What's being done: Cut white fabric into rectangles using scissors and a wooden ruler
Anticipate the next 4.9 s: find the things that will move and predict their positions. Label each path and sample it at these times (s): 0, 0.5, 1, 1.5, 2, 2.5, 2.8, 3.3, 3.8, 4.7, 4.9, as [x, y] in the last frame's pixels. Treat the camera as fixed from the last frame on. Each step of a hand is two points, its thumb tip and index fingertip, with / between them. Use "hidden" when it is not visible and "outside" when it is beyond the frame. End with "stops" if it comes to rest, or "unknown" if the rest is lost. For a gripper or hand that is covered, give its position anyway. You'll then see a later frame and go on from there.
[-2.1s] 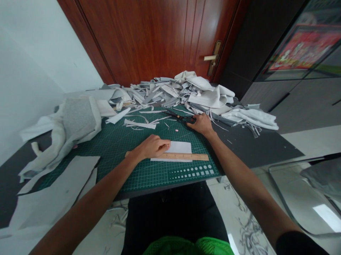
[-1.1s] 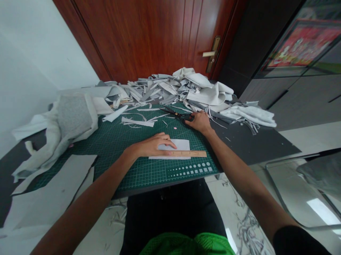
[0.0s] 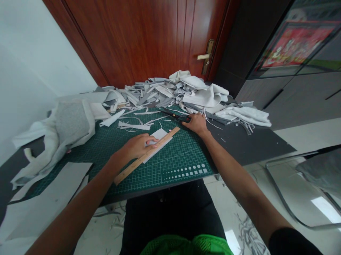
wooden ruler: [151, 153] [149, 154] [154, 157] [166, 166] [166, 175] [167, 172] [163, 156] [164, 157] [160, 149] stops
white fabric rectangle: [157, 144] [149, 144] [147, 149] [157, 160] [158, 171] [156, 171] [158, 168] [159, 168] [159, 160] [161, 153] [161, 154]
left hand: [155, 146]/[157, 142] [151, 144]/[148, 142] [152, 147]/[146, 148] [161, 155]/[156, 157] [154, 165]/[156, 159] [157, 174]/[154, 163] [161, 164]/[152, 156] [153, 176]/[155, 167] [158, 175]/[167, 162] [157, 165]/[163, 154] [157, 165]/[160, 153]
right hand: [182, 122]/[188, 122] [182, 122]/[188, 122] [182, 123]/[188, 122] [180, 124]/[186, 123] [180, 126]/[186, 123] [182, 126]/[187, 120] [181, 124]/[184, 117] [192, 115]/[184, 115] [173, 133]/[169, 133] [170, 149]/[169, 145] [171, 149]/[170, 146]

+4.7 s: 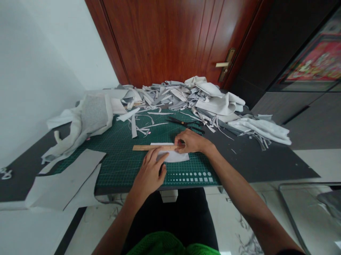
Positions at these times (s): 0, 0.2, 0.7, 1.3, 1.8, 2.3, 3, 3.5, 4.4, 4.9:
small pink chalk: [150, 132] [150, 132] [150, 132] [150, 132] [150, 132] [150, 134] [148, 136] [152, 141] hidden hidden
right hand: [178, 151]/[177, 147] [178, 151]/[178, 148] [181, 150]/[180, 146] [179, 146]/[179, 147] [148, 133]/[151, 133] [150, 133]/[151, 134] [148, 135]/[149, 136] [154, 140]/[153, 142] [153, 143]/[152, 145] [153, 141]/[152, 141]

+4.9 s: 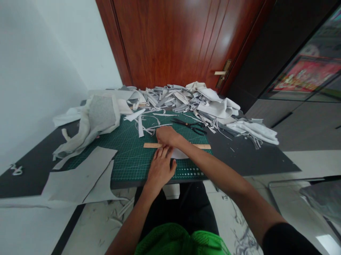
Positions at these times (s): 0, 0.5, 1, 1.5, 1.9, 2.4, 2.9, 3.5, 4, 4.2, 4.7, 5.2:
right hand: [161, 139]/[160, 139] [163, 139]/[163, 138] [166, 140]/[166, 137] [169, 141]/[169, 136] [176, 141]/[175, 135] [188, 142]/[186, 136] [197, 143]/[195, 138] [175, 138]/[175, 138] [170, 141]/[169, 142] [170, 140]/[169, 142] [168, 141]/[167, 143] [165, 143]/[165, 144]

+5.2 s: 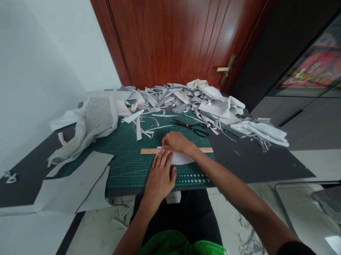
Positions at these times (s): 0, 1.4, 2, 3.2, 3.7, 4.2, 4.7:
wooden ruler: [177, 151] [175, 150] [171, 155] [126, 144] stops
white fabric rectangle: [176, 157] [175, 156] [175, 155] [175, 155] [178, 157] [174, 139] [179, 135]
black scissors: [191, 127] [191, 127] [192, 127] [193, 126] [196, 122] [192, 117] [191, 121]
small pink chalk: [163, 147] [185, 136] [189, 145] stops
left hand: [173, 167]/[174, 153] [173, 167]/[174, 154] [167, 166]/[168, 155] [151, 155]/[146, 153] [165, 157]/[159, 155] [167, 132]/[160, 128] [180, 134]/[176, 128]
right hand: [164, 146]/[164, 147] [183, 130]/[181, 132] [199, 130]/[199, 126] [197, 130]/[202, 125] [200, 128]/[204, 124] [195, 127]/[198, 128] [189, 128]/[194, 133]

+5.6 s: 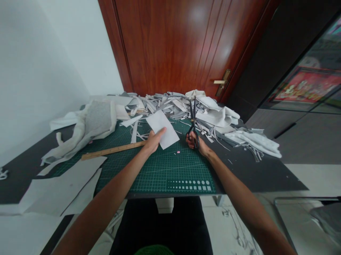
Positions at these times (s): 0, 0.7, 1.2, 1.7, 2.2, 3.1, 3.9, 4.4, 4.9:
white fabric rectangle: [163, 130] [145, 119] [148, 120] [151, 121] stops
black scissors: [193, 125] [183, 139] [180, 136] stops
left hand: [167, 127]/[164, 126] [157, 122]/[150, 118] [160, 125]/[153, 122] [162, 126]/[155, 122] stops
right hand: [190, 131]/[187, 138] [182, 143]/[186, 145] [183, 144]/[186, 144] [183, 144]/[187, 145] [183, 144]/[187, 145] [187, 144]/[195, 148] stops

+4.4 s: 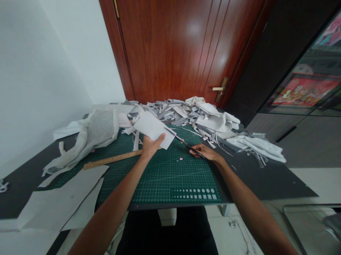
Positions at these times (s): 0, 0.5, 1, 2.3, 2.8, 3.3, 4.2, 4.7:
white fabric rectangle: [155, 130] [154, 130] [154, 130] [154, 130] [154, 130] [153, 130] [162, 135] [161, 136]
left hand: [165, 135]/[158, 131] [165, 134]/[158, 130] [164, 134]/[158, 130] [163, 134]/[158, 129] [164, 135]/[158, 129] [164, 132]/[157, 128] [172, 137]/[167, 135] [171, 137]/[166, 133]

